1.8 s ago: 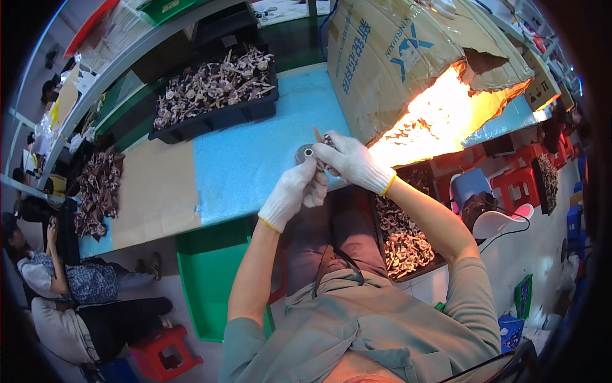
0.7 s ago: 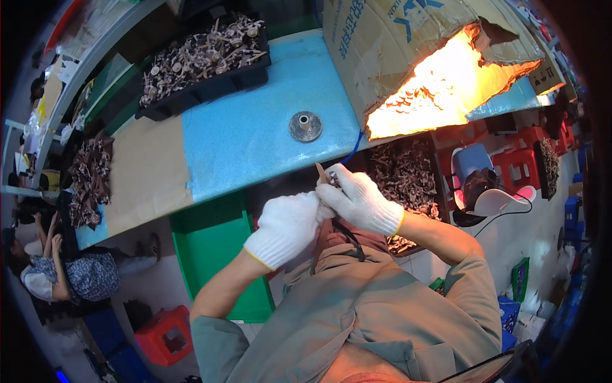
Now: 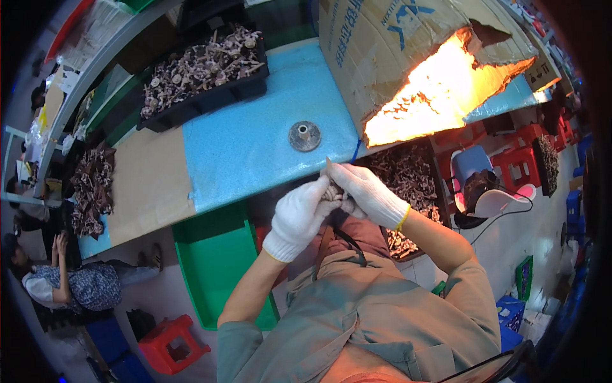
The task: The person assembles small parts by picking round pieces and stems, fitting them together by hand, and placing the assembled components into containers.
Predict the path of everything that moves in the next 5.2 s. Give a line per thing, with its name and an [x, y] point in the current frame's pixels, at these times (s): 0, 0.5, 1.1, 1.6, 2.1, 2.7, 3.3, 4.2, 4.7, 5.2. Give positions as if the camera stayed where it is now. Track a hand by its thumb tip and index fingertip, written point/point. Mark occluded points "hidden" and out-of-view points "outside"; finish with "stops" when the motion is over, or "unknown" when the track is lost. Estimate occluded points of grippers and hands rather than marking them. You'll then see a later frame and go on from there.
left hand: [335, 204]/[325, 177] [318, 192]/[313, 177] [253, 135]/[249, 131] [276, 142]/[272, 129] [274, 142]/[270, 129] [275, 141]/[270, 128] [274, 141]/[269, 129] [273, 141]/[269, 128] [275, 142]/[270, 129] [284, 136]/[283, 124]
right hand: [336, 168]/[328, 181] [321, 170]/[323, 180] [358, 198]/[352, 203] [425, 95]/[427, 95] [408, 84]/[409, 85] [404, 75]/[403, 70] [404, 81]/[404, 79] [400, 84]/[402, 85] [407, 84]/[410, 86] [346, 148]/[342, 146]

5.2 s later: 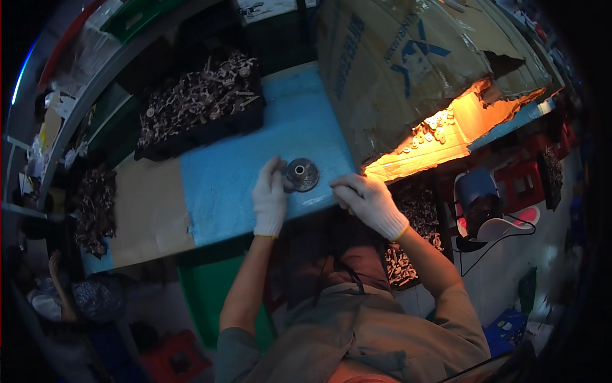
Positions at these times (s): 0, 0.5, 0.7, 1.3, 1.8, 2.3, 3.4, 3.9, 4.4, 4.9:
brown plastic figurine with pointed stem: hidden hidden hidden hidden hidden [418, 246] hidden hidden hidden [299, 197]
left hand: [277, 173]/[276, 159] [298, 185]/[288, 165] [284, 179]/[272, 161] [263, 171]/[265, 164] [266, 172]/[268, 164] [272, 175]/[269, 164] [283, 163]/[284, 152] [296, 156]/[306, 147] [282, 149]/[292, 143] [283, 186]/[307, 207]
right hand: [340, 189]/[336, 185] [309, 180]/[306, 167] [348, 221]/[346, 213] [421, 243]/[428, 237] [423, 243]/[427, 237] [424, 232]/[415, 223] [301, 168]/[306, 158] [305, 171]/[306, 164] [301, 169]/[299, 159] [296, 185]/[298, 175]

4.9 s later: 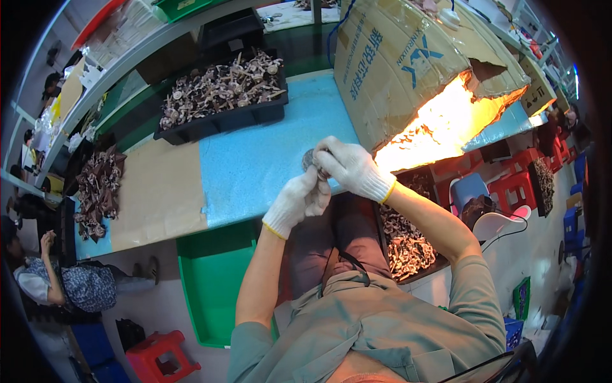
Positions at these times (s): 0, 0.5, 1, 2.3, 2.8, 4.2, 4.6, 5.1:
brown plastic figurine with pointed stem: [321, 172] [332, 189] [340, 196] hidden hidden hidden hidden hidden
left hand: [307, 163]/[326, 184] [320, 185]/[331, 201] [342, 206]/[335, 183] [274, 134]/[271, 131] [283, 155]/[280, 153] [311, 151]/[311, 148] [306, 146]/[305, 146] [308, 146]/[305, 145]
right hand: [322, 157]/[322, 153] [332, 172]/[333, 166] [339, 185]/[339, 178] [383, 206]/[379, 208] [404, 105]/[406, 109] [316, 166]/[317, 156] [412, 234]/[414, 234] [417, 227]/[421, 228]

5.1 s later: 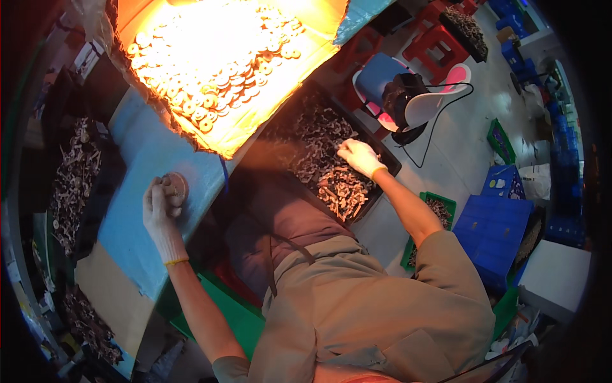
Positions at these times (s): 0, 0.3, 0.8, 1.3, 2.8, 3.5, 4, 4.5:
small round beige base disc: [169, 186] [165, 190] [157, 198] hidden hidden hidden hidden hidden
brown plastic figurine with pointed stem: hidden [332, 148] [205, 208] [163, 189] [135, 178] hidden hidden hidden
left hand: [155, 185]/[158, 178] [145, 213]/[150, 202] [195, 227]/[200, 207] [171, 191]/[168, 180] [122, 198]/[117, 191] [156, 212]/[144, 198] [151, 225]/[140, 206] [156, 218]/[147, 203]
right hand: [341, 151]/[347, 148] [344, 152]/[339, 151] [196, 214]/[192, 198] [160, 190]/[162, 172] [150, 170]/[160, 176] [335, 153]/[341, 153] [331, 136]/[327, 131] [254, 50]/[254, 46]

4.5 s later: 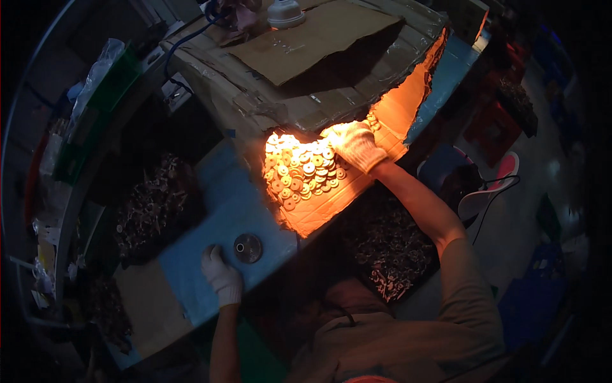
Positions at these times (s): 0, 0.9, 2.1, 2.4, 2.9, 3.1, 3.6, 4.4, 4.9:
left hand: [221, 263]/[217, 248] [233, 254]/[226, 238] [255, 236]/[250, 230] [255, 236]/[249, 229] [256, 234]/[251, 227] [258, 231]/[251, 224] [259, 230]/[251, 224] [256, 234]/[250, 227] [253, 235]/[246, 228]
right hand: [333, 142]/[334, 137] [267, 249]/[268, 246] [367, 248]/[368, 250] [360, 249]/[359, 252] [346, 244]/[347, 249] [340, 242]/[341, 248] [335, 239]/[336, 246] [350, 232]/[349, 242] [400, 214]/[396, 223]

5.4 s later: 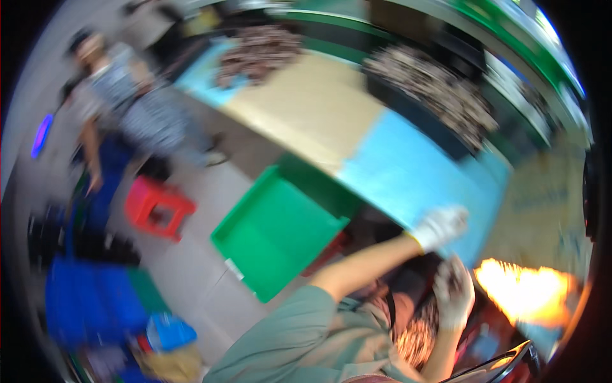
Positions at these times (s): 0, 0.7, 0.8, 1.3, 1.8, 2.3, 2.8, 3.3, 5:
brown plastic figurine with pointed stem: [451, 281] [447, 270] [438, 274] [459, 252] hidden hidden hidden hidden hidden
left hand: [464, 225]/[462, 215] [456, 223]/[454, 209] [455, 222]/[453, 207] [454, 220]/[451, 208] [445, 220]/[443, 207] [470, 209]/[468, 203] [462, 198]/[464, 200] [452, 205]/[457, 218] [325, 278]/[328, 272]
right hand: [463, 266]/[451, 256] [461, 263]/[448, 263] [464, 268]/[445, 269] [473, 232]/[460, 223] [454, 207]/[461, 206] [450, 217]/[456, 209] [450, 216]/[454, 210] [455, 216]/[461, 206] [381, 356]/[375, 360]

